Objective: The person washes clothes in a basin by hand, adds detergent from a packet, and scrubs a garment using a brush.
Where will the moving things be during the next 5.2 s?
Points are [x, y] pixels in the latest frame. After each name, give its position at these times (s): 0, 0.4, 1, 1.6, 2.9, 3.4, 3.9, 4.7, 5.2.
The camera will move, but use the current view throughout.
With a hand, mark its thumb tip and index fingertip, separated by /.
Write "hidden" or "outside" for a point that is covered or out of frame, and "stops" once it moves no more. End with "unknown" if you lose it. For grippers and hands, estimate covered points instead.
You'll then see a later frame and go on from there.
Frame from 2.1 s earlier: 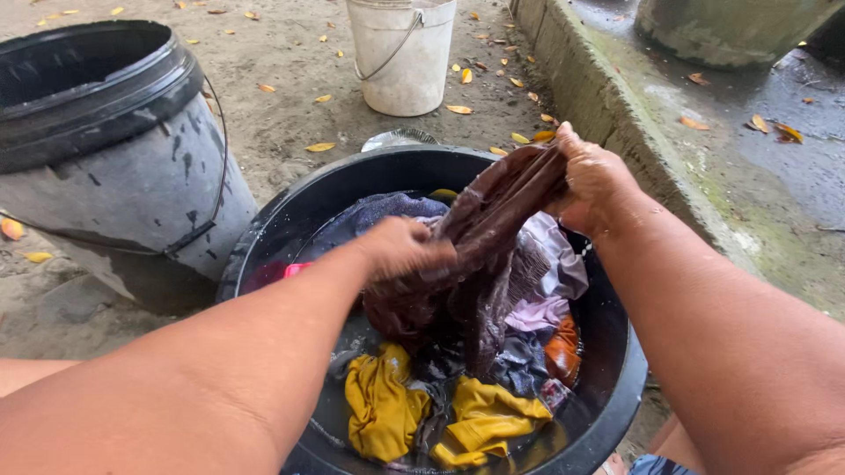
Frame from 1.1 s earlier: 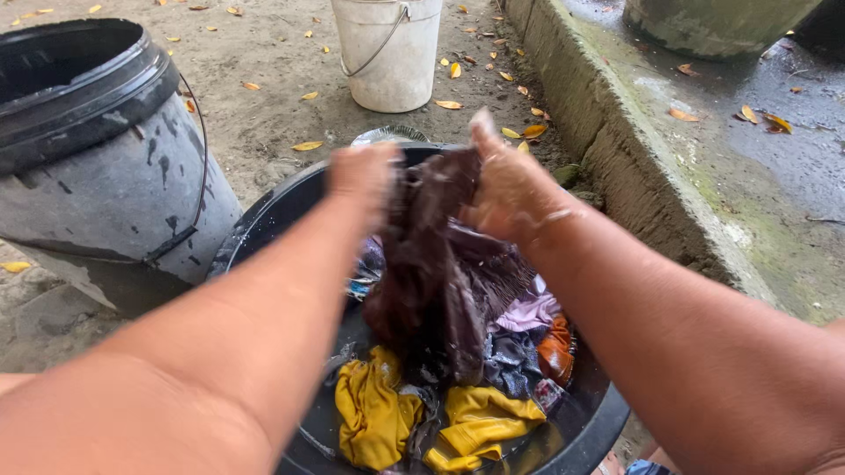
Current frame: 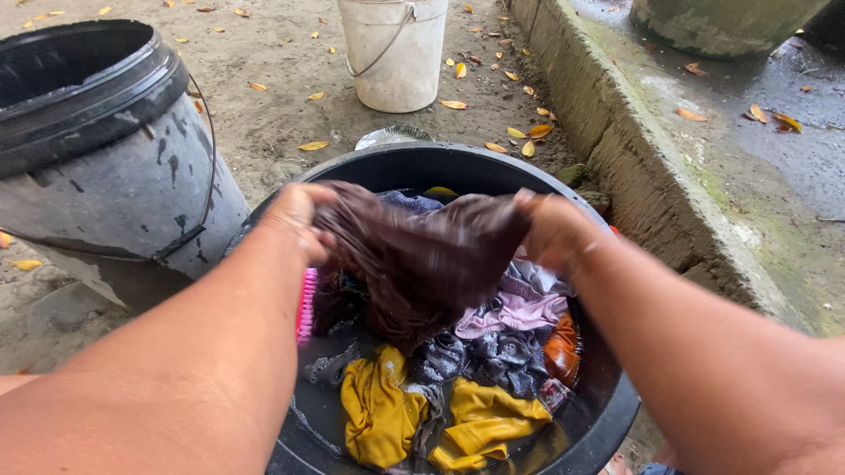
brown shorts: [416, 253] [405, 254] [412, 256] [447, 257] [439, 256] [438, 249] [444, 256] [465, 246] [420, 245]
pink scrub brush: [304, 303] [319, 320] [306, 271] [372, 215] [336, 236] [298, 248] [426, 189] [456, 187] [465, 226]
left hand: [331, 196]/[333, 198] [306, 268]/[299, 273] [321, 262]/[283, 263] [399, 217]/[365, 201] [337, 257]/[307, 220] [314, 231]/[292, 230] [422, 195]/[382, 146] [454, 217]/[425, 193] [470, 244]/[447, 221]
right hand: [519, 200]/[502, 207] [504, 237]/[504, 245] [511, 222]/[509, 218] [541, 235]/[517, 242] [541, 206]/[527, 215] [530, 188]/[522, 188] [480, 257]/[481, 266] [532, 230]/[508, 228] [527, 229]/[506, 228]

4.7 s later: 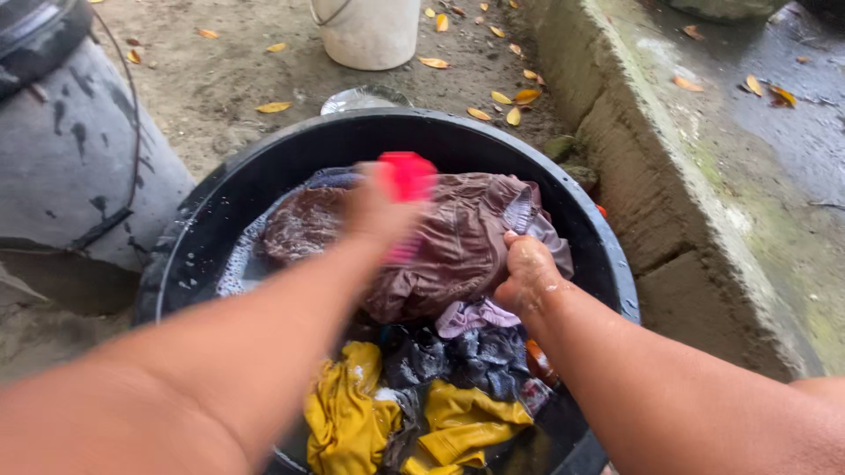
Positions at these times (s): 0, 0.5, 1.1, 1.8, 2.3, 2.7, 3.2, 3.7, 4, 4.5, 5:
brown shorts: [429, 244] [378, 242] [404, 249] [440, 245] [384, 280] [428, 279] [385, 273] [384, 266] [422, 263] [401, 276] [397, 230]
pink scrub brush: [405, 201] [421, 246] [259, 246] [301, 259] [197, 142] [386, 214] [449, 230] [503, 254] [420, 220] [219, 274] [122, 158]
left hand: [416, 212]/[382, 183] [434, 245]/[408, 216] [290, 262]/[256, 227] [314, 279]/[307, 261] [237, 169]/[231, 158] [411, 216]/[365, 164] [443, 251]/[411, 231] [495, 273]/[467, 247] [427, 243]/[398, 227] [286, 304]/[261, 244] [188, 155]/[175, 173]
right hand: [503, 227]/[478, 224] [498, 225]/[476, 223] [515, 221]/[493, 230] [553, 164]/[544, 175] [517, 200]/[483, 222] [521, 233]/[495, 240] [522, 245]/[496, 250] [532, 238]/[515, 243] [538, 229]/[519, 234] [519, 234]/[504, 244] [597, 125]/[555, 151]

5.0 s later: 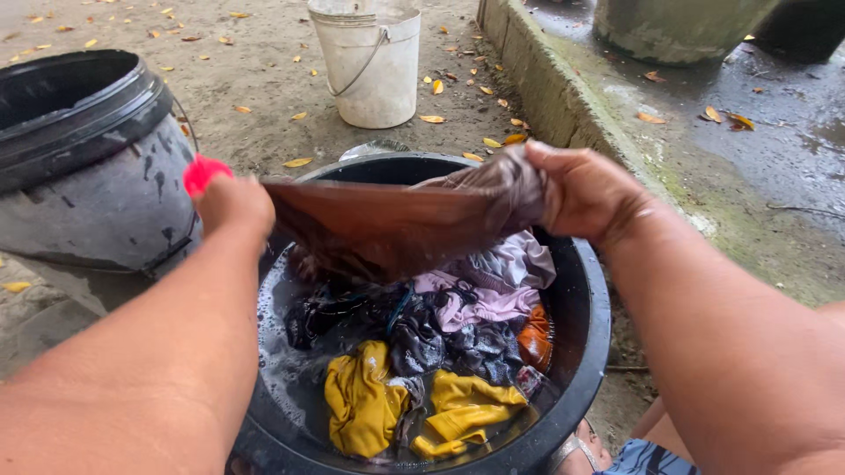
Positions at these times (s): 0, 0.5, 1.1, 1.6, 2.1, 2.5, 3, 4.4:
brown shorts: [403, 224] [421, 290] [402, 271] [397, 288] [402, 285] [392, 242] [386, 246] [409, 260]
pink scrub brush: [209, 185] [377, 202] [489, 244] [391, 281] [286, 295] [213, 201] [465, 199] [283, 241]
left hand: [252, 181]/[242, 196] [399, 205]/[357, 175] [459, 254]/[434, 234] [407, 284]/[381, 258] [325, 325]/[315, 306] [260, 209]/[254, 211] [465, 221]/[432, 193] [323, 263]/[304, 226]
right hand: [534, 135]/[509, 155] [494, 239]/[478, 250] [514, 231]/[492, 240] [496, 225]/[479, 237] [477, 274]/[479, 282] [507, 182]/[492, 194] [494, 226]/[486, 236] [496, 237]/[500, 248]

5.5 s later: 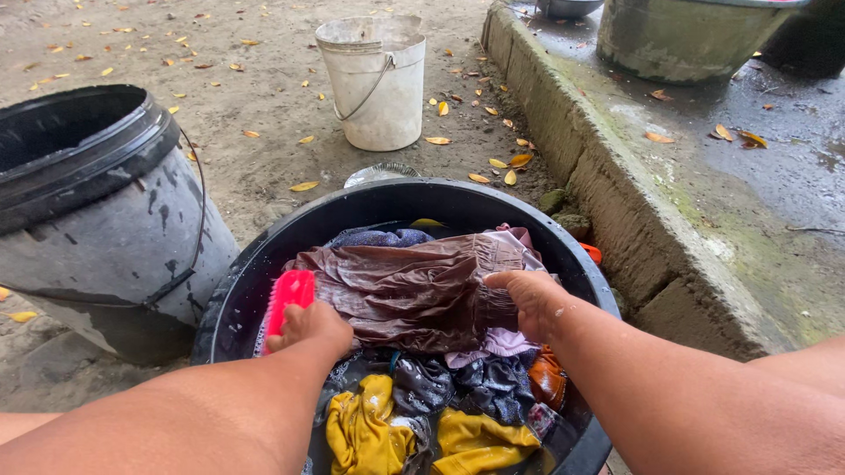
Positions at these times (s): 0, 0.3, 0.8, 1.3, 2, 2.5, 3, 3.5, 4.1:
brown shorts: [412, 288] [405, 288] [402, 290] [403, 298] [410, 274] [400, 281] [404, 313] [413, 317] [427, 318]
pink scrub brush: [289, 306] [286, 318] [288, 314] [313, 319] [296, 328] [247, 214] [460, 286] [376, 300] [436, 260]
left hand: [340, 328]/[325, 317] [347, 341]/[325, 331] [342, 342]/[323, 318] [366, 363]/[343, 320] [350, 361]/[330, 335] [304, 229]/[294, 219] [464, 295]/[447, 247] [405, 299]/[381, 275] [440, 282]/[420, 253]
right hand: [486, 278]/[484, 277] [477, 289]/[478, 289] [450, 312]/[456, 283] [439, 394]/[440, 353] [485, 191]/[446, 211] [479, 208]/[455, 218] [510, 273]/[494, 284] [515, 277]/[497, 285] [526, 275]/[516, 286]

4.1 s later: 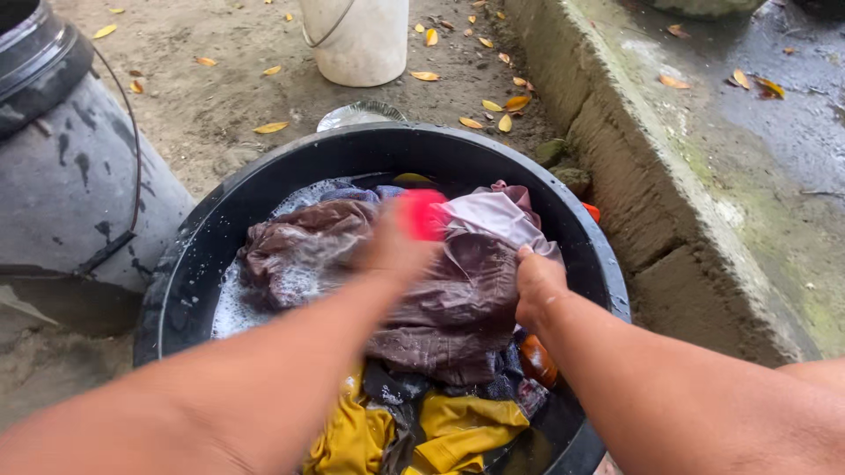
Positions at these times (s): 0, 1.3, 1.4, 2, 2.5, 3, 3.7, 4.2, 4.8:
brown shorts: [409, 290] [396, 278] [401, 273] [398, 275] [399, 282] [403, 277] [357, 289] [383, 283] [391, 289]
pink scrub brush: [420, 227] [252, 273] [249, 253] [301, 160] [307, 261] [312, 255] [421, 276] [397, 280] [317, 285]
left hand: [424, 253]/[402, 218] [287, 295]/[291, 288] [275, 269]/[278, 262] [338, 184]/[302, 131] [342, 260]/[309, 231] [349, 253]/[306, 225] [432, 276]/[397, 247] [418, 279]/[379, 248] [331, 291]/[289, 268]
right hand: [522, 245]/[509, 256] [488, 200]/[487, 198] [490, 188]/[492, 188] [489, 253]/[476, 259] [492, 246]/[474, 257] [494, 238]/[479, 251] [486, 247]/[471, 262] [503, 245]/[495, 256] [498, 252]/[483, 265]

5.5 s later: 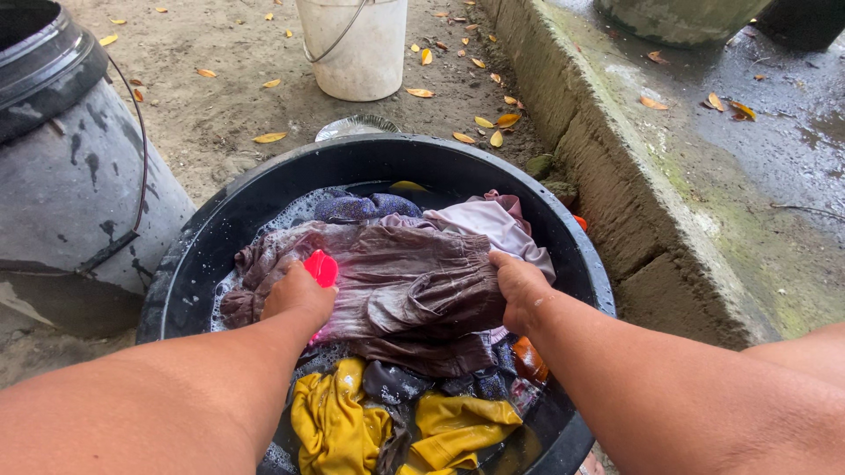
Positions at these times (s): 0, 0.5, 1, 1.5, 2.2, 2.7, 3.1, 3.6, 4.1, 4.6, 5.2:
brown shorts: [389, 288] [387, 286] [389, 287] [374, 279] [396, 274] [408, 288] [406, 271] [417, 228] [385, 294] [393, 277] [386, 294]
pink scrub brush: [319, 284] [319, 284] [318, 283] [422, 266] [318, 276] [381, 236] [358, 211] [333, 197] [234, 222] [450, 243] [261, 298]
left hand: [334, 290]/[301, 275] [333, 290]/[303, 277] [335, 286]/[304, 276] [433, 273]/[409, 250] [341, 277]/[312, 258] [401, 254]/[405, 239] [386, 167]/[380, 171] [363, 154]/[345, 150] [302, 246]/[257, 192] [455, 251]/[430, 217] [275, 306]/[243, 298]
right hand: [490, 252]/[479, 266] [492, 253]/[480, 269] [481, 252]/[469, 267] [496, 237]/[481, 240] [506, 229]/[492, 239] [419, 238]/[406, 240] [433, 324]/[447, 295] [561, 171]/[535, 165] [448, 280]/[450, 286] [473, 261]/[460, 273] [465, 266]/[460, 274]

